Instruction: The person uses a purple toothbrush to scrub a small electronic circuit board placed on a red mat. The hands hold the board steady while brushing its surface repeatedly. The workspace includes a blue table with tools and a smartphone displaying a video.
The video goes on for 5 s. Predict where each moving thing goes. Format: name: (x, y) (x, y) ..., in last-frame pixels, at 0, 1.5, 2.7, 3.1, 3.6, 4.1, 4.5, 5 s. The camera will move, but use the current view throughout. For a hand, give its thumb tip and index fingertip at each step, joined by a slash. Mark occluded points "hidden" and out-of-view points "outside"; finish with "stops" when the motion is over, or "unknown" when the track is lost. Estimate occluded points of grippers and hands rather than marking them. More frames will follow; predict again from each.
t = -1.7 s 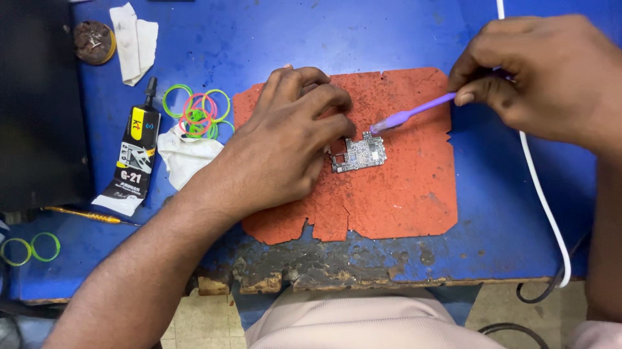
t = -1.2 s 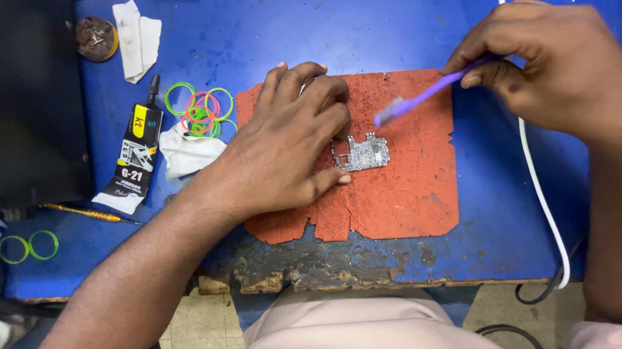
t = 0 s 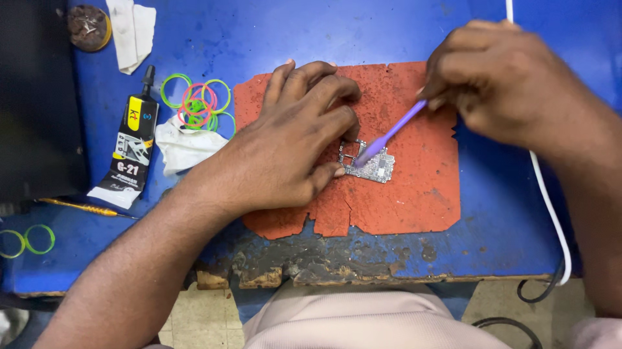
purple toothbrush: (394, 131) (392, 150) (395, 161) (407, 155) (396, 146) (393, 144) (398, 126) (379, 149)
right hand: (446, 106)/(433, 101) (447, 119)/(435, 117) (464, 122)/(439, 119) (466, 118)/(445, 118) (454, 110)/(440, 108) (449, 117)/(432, 114) (445, 103)/(440, 100) (437, 118)/(428, 121)

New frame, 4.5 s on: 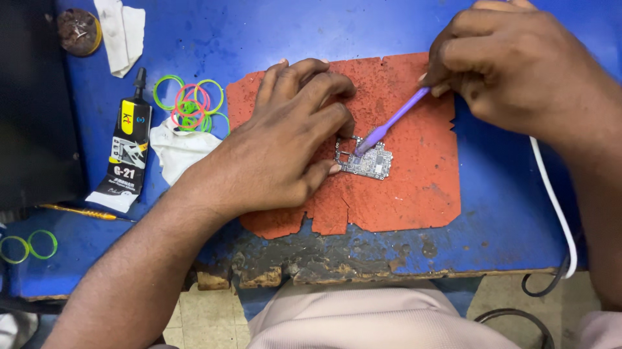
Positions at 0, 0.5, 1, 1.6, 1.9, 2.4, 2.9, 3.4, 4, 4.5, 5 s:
purple toothbrush: (396, 117) (377, 142) (383, 127) (381, 138) (387, 128) (381, 144) (390, 133) (401, 131) (392, 150) (412, 126) (384, 142)
left hand: (328, 168)/(337, 132) (327, 167)/(338, 130) (323, 164)/(337, 135) (326, 166)/(337, 131) (323, 167)/(338, 134) (324, 166)/(336, 133) (323, 167)/(338, 130) (328, 175)/(329, 137) (335, 169)/(324, 148) stops
right hand: (444, 92)/(439, 89) (437, 107)/(427, 111) (441, 94)/(432, 95) (440, 104)/(428, 105) (444, 97)/(430, 95) (444, 116)/(425, 112) (447, 99)/(434, 100) (461, 91)/(439, 91) (447, 116)/(439, 111) (459, 97)/(449, 90) (443, 107)/(435, 106)

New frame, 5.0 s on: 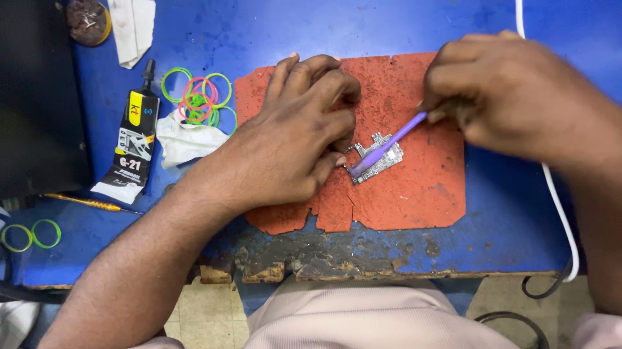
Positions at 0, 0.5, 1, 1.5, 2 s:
purple toothbrush: (393, 141) (410, 121) (402, 135) (422, 132) (399, 153)
right hand: (454, 106)/(446, 105) (463, 93)/(454, 85) (460, 106)/(451, 99) (475, 96)/(459, 94) (457, 119)/(446, 115)

